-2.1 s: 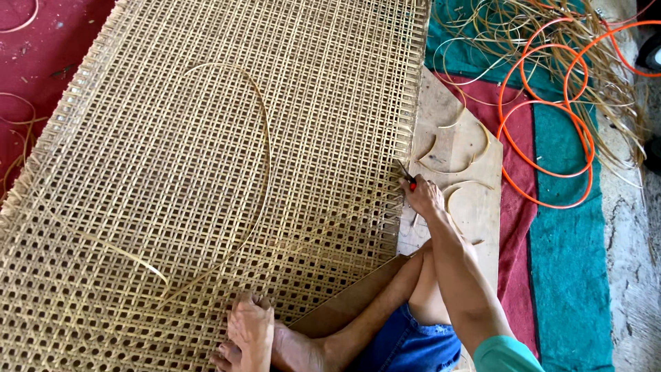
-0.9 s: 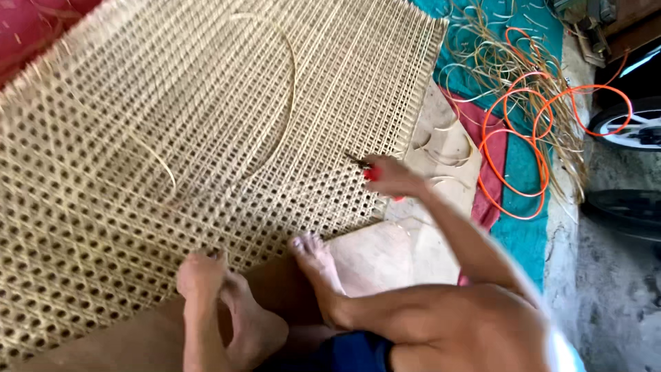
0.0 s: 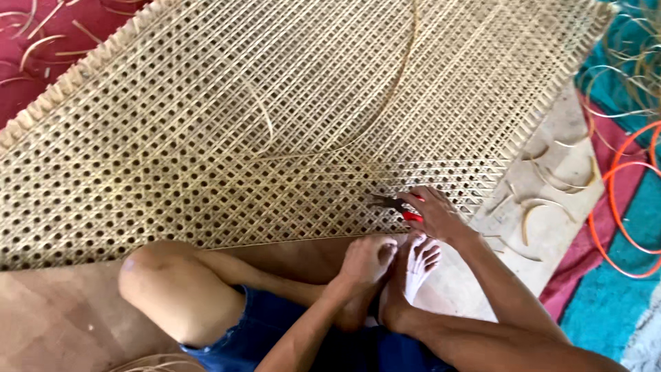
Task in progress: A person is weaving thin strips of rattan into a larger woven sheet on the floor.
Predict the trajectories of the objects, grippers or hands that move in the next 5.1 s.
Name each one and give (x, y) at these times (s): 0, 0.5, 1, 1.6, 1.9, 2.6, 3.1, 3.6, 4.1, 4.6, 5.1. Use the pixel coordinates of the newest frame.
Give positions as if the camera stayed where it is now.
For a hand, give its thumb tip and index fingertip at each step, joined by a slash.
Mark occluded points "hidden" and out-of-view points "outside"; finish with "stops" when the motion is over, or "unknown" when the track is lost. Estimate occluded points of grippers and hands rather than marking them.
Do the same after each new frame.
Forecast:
long thin rattan strip: (404, 67) (404, 67) (377, 78) (353, 180) (311, 254) (196, 254) (195, 260) (222, 243) (206, 245) (202, 245) (264, 164)
left hand: (391, 250)/(394, 245) (264, 174)/(270, 155) (295, 181)/(295, 175) (239, 249)/(238, 246) (236, 205)/(236, 185) (265, 187)/(270, 182) (241, 186)/(246, 183) (274, 175)/(269, 156) (259, 178)/(260, 173) (259, 177)/(258, 167) (231, 188)/(237, 181)
right hand: (406, 224)/(399, 194) (455, 166)/(447, 142) (346, 175)/(341, 165) (440, 123)/(441, 121) (316, 162)/(315, 166) (280, 170)/(281, 169) (262, 176)/(264, 175) (279, 156)/(283, 155) (273, 168)/(278, 169) (274, 162)/(278, 161) (295, 149)/(297, 152)

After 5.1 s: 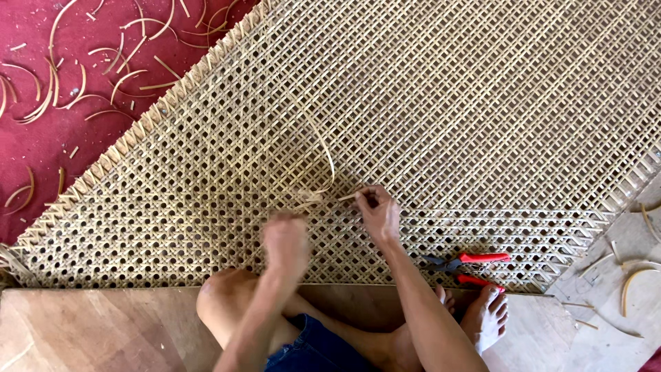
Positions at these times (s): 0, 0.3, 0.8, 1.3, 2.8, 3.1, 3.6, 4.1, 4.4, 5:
long thin rattan strip: (325, 204) (259, 258) (214, 173) (209, 165) (421, 197) (442, 197) (516, 229) (385, 219) (287, 276) (239, 267)
left hand: (292, 233)/(299, 224) (362, 207)/(364, 201) (330, 219)/(334, 214) (347, 204)/(346, 201) (316, 201)/(312, 200) (305, 208)/(309, 196) (385, 216)/(381, 221) (382, 222)/(386, 215) (363, 215)/(367, 213) (351, 224)/(353, 218)
right hand: (359, 195)/(361, 197) (393, 193)/(393, 193) (350, 204)/(353, 204) (352, 201)/(356, 198) (385, 192)/(376, 197) (492, 197)/(474, 191) outside (364, 249)/(365, 255) (372, 212)/(372, 207) (364, 208)/(364, 210)

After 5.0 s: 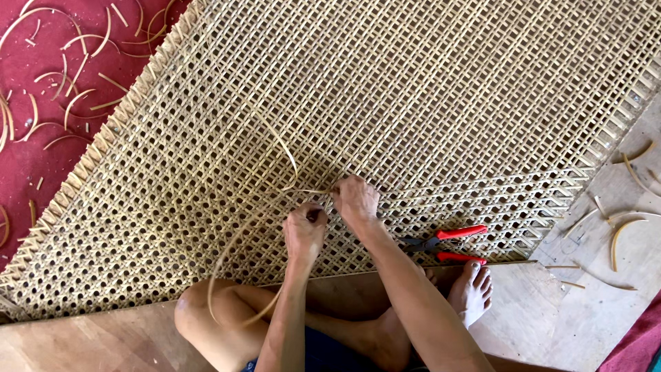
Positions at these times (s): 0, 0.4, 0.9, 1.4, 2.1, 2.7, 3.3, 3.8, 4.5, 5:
long thin rattan strip: (214, 274) (287, 245) (324, 184) (317, 180) (320, 195) (236, 184) (269, 211) (372, 183) (537, 152) (593, 164)
left hand: (322, 215)/(324, 208) (347, 200)/(353, 188) (340, 208)/(343, 203) (334, 209)/(330, 196) (384, 192)/(384, 186) (356, 204)/(359, 198) (341, 199)/(344, 191) (306, 195)/(310, 190) (340, 195)/(339, 176) (393, 204)/(374, 218)
right hand: (338, 196)/(338, 198) (357, 187)/(362, 185) (353, 189)/(354, 188) (357, 184)/(358, 180) (411, 171)/(412, 171) (370, 187)/(373, 182) (428, 163)/(429, 162) (465, 163)/(448, 161) (454, 269)/(464, 256) (461, 269)/(462, 255)

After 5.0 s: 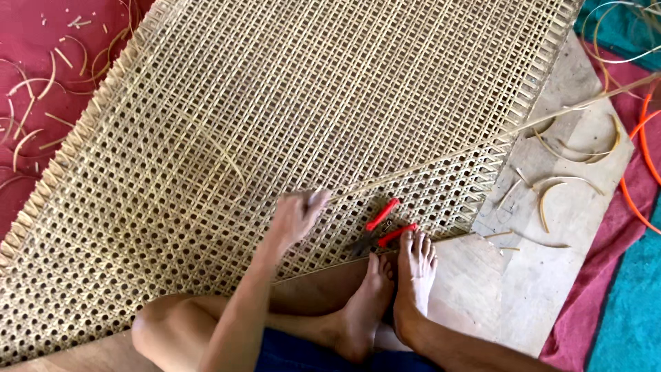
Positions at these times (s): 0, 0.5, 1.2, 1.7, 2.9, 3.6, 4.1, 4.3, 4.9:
long thin rattan strip: (485, 138) (334, 195) (241, 241) (262, 235) (289, 178) (287, 174) (278, 177) (273, 176) (341, 181)
left hand: (329, 197)/(317, 214) (335, 197)/(336, 194) (322, 207)/(326, 202) (326, 195)/(330, 189) (342, 198)/(343, 192) (338, 189)/(341, 183) (342, 192)/(346, 185) (341, 190)/(346, 186) (327, 197)/(325, 190)
right hand: (406, 250)/(406, 238) (338, 189)/(338, 188) (329, 190)/(335, 187) (333, 185)/(338, 176) (345, 184)/(350, 181) (350, 178)/(354, 170) (349, 178)/(354, 172) (349, 179)/(354, 172) (379, 152)/(379, 151)

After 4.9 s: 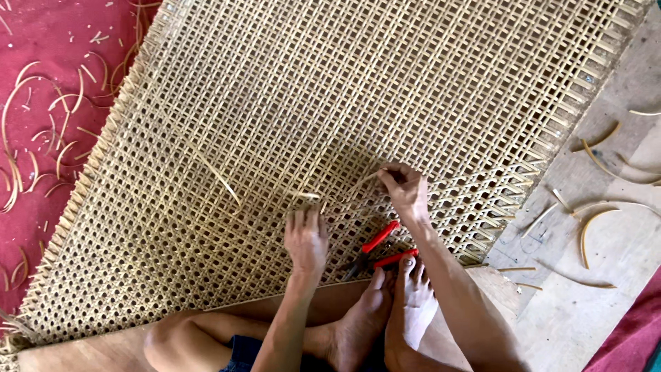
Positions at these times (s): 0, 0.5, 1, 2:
long thin rattan strip: (336, 204) (323, 211) (317, 207) (483, 174)
left hand: (322, 218)/(320, 211) (314, 227)/(307, 230) (287, 232)/(290, 234) (339, 195)/(345, 183)
right hand: (377, 174)/(378, 172) (372, 175)/(372, 175) (400, 169)/(396, 172) (567, 150)/(557, 139)

